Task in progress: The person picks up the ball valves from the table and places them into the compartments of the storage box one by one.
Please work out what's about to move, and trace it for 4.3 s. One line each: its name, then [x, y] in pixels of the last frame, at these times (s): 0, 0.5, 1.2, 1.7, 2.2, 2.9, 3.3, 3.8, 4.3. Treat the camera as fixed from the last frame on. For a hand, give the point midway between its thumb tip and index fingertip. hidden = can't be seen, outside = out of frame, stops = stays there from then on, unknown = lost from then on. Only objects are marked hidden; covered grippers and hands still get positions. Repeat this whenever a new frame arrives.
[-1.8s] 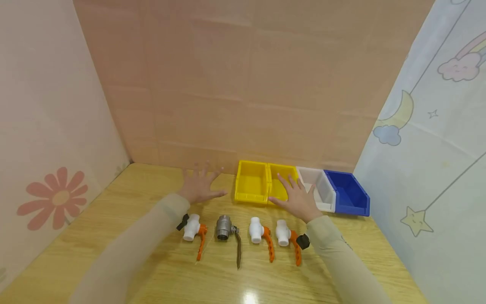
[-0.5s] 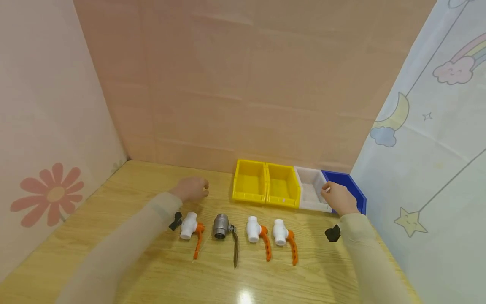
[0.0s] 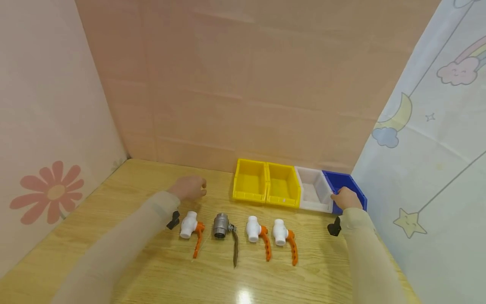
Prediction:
yellow, white and blue four-compartment storage box: [297, 185] [297, 187] [286, 186] [262, 182] [257, 182] stops
left hand: [207, 192] [207, 193] [198, 194] [186, 196] [181, 197] [182, 192] [193, 183] [211, 193] [209, 212]
right hand: [341, 197] [340, 201] [326, 198] [301, 194] [294, 193] stops

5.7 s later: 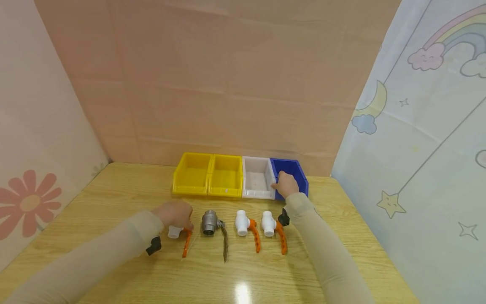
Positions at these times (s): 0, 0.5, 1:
white ball valve with orange handle: [178, 227] [177, 227] [176, 238]
left hand: [190, 230] [189, 231] [189, 243]

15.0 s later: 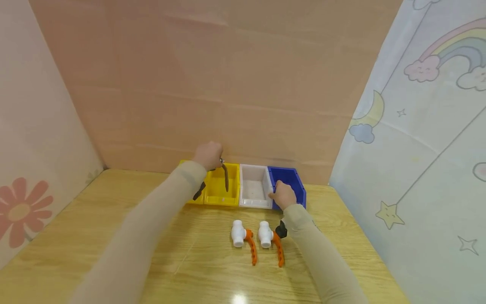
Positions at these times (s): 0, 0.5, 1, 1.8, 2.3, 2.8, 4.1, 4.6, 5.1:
metal ball valve with dark handle: [213, 161] hidden hidden [224, 179] hidden hidden [220, 190] stops

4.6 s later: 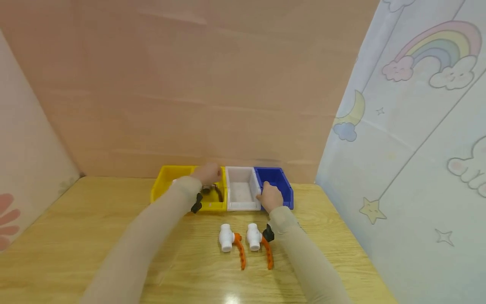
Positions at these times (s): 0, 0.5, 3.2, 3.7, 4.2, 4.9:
right hand: [264, 193] [263, 193] [264, 198] [254, 201] [238, 218] [229, 236]

